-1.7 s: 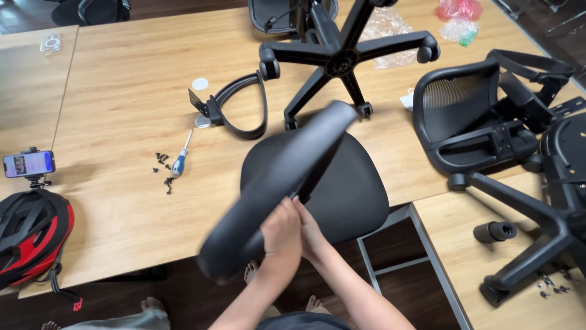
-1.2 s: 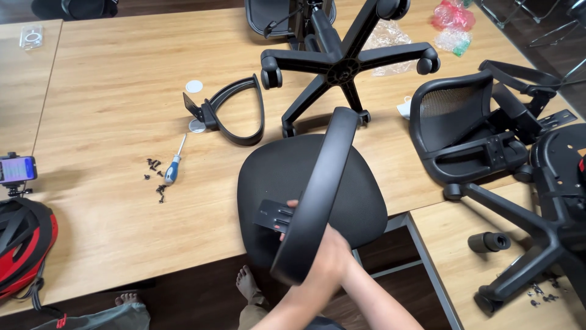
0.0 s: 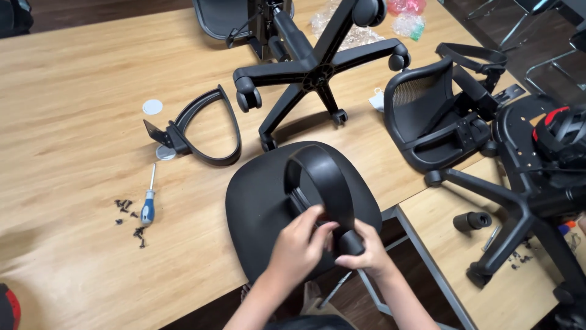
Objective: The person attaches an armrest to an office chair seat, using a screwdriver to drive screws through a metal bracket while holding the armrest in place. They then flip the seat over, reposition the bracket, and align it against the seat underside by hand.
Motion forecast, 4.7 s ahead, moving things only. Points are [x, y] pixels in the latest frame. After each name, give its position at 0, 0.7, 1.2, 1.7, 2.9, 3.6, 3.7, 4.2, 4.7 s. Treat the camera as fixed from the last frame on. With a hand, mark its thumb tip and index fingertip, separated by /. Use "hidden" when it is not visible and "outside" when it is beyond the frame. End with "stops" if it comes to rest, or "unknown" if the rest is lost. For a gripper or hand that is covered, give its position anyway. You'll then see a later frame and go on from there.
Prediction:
black loop armrest with metal bracket: [325, 200] [367, 171] [380, 160] [442, 144] [327, 151] [340, 144] [340, 147] [334, 154] [329, 152]
black padded chair seat: [298, 211] [299, 212] [305, 209] [321, 221] [236, 211] [255, 212] [257, 213] [255, 199] [262, 199]
left hand: [332, 227]/[328, 214] [320, 274]/[336, 253] [342, 261]/[351, 243] [330, 290]/[353, 217] [208, 177]/[228, 148] [239, 167]/[238, 154] [237, 170]/[234, 153] [217, 160]/[223, 139] [224, 155]/[228, 136]
right hand: [338, 261]/[330, 227] [379, 202]/[374, 189] [395, 190]/[388, 177] [462, 182]/[449, 158] [331, 162]/[323, 151] [335, 137]/[337, 145] [334, 137]/[336, 147] [332, 146]/[327, 148] [330, 148]/[325, 147]

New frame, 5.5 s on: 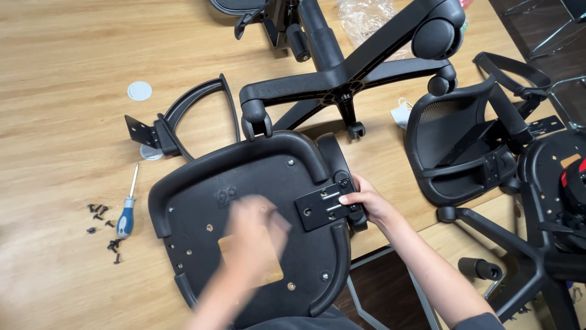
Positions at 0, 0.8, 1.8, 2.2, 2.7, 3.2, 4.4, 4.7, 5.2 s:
small black screw: hidden hidden [120, 248] [266, 216] [311, 193] [319, 192] hidden hidden hidden
left hand: [278, 221]/[272, 208] [260, 237]/[255, 227] [123, 250]/[117, 252] [268, 220]/[266, 213] [309, 197]/[308, 190] [318, 196]/[317, 190] [315, 188]/[315, 186] [316, 188]/[318, 185] [322, 190]/[327, 181]
right hand: [343, 199]/[333, 180] [344, 196]/[333, 176] [339, 194]/[331, 174] [338, 194]/[330, 172] [337, 195]/[329, 173] [335, 196]/[329, 174] [334, 191]/[327, 173] stops

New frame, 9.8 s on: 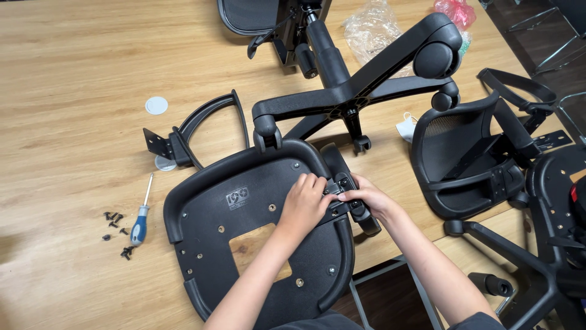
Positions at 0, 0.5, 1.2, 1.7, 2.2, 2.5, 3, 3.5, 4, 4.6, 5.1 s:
left hand: [331, 196]/[323, 186] [323, 198]/[331, 195] [320, 197]/[332, 189] [330, 191]/[324, 182] [329, 193]/[322, 189] [326, 194]/[331, 189] [329, 196]/[325, 189] [330, 194]/[323, 189] [329, 194]/[320, 189] [324, 191]/[324, 187] [306, 200]/[307, 191]

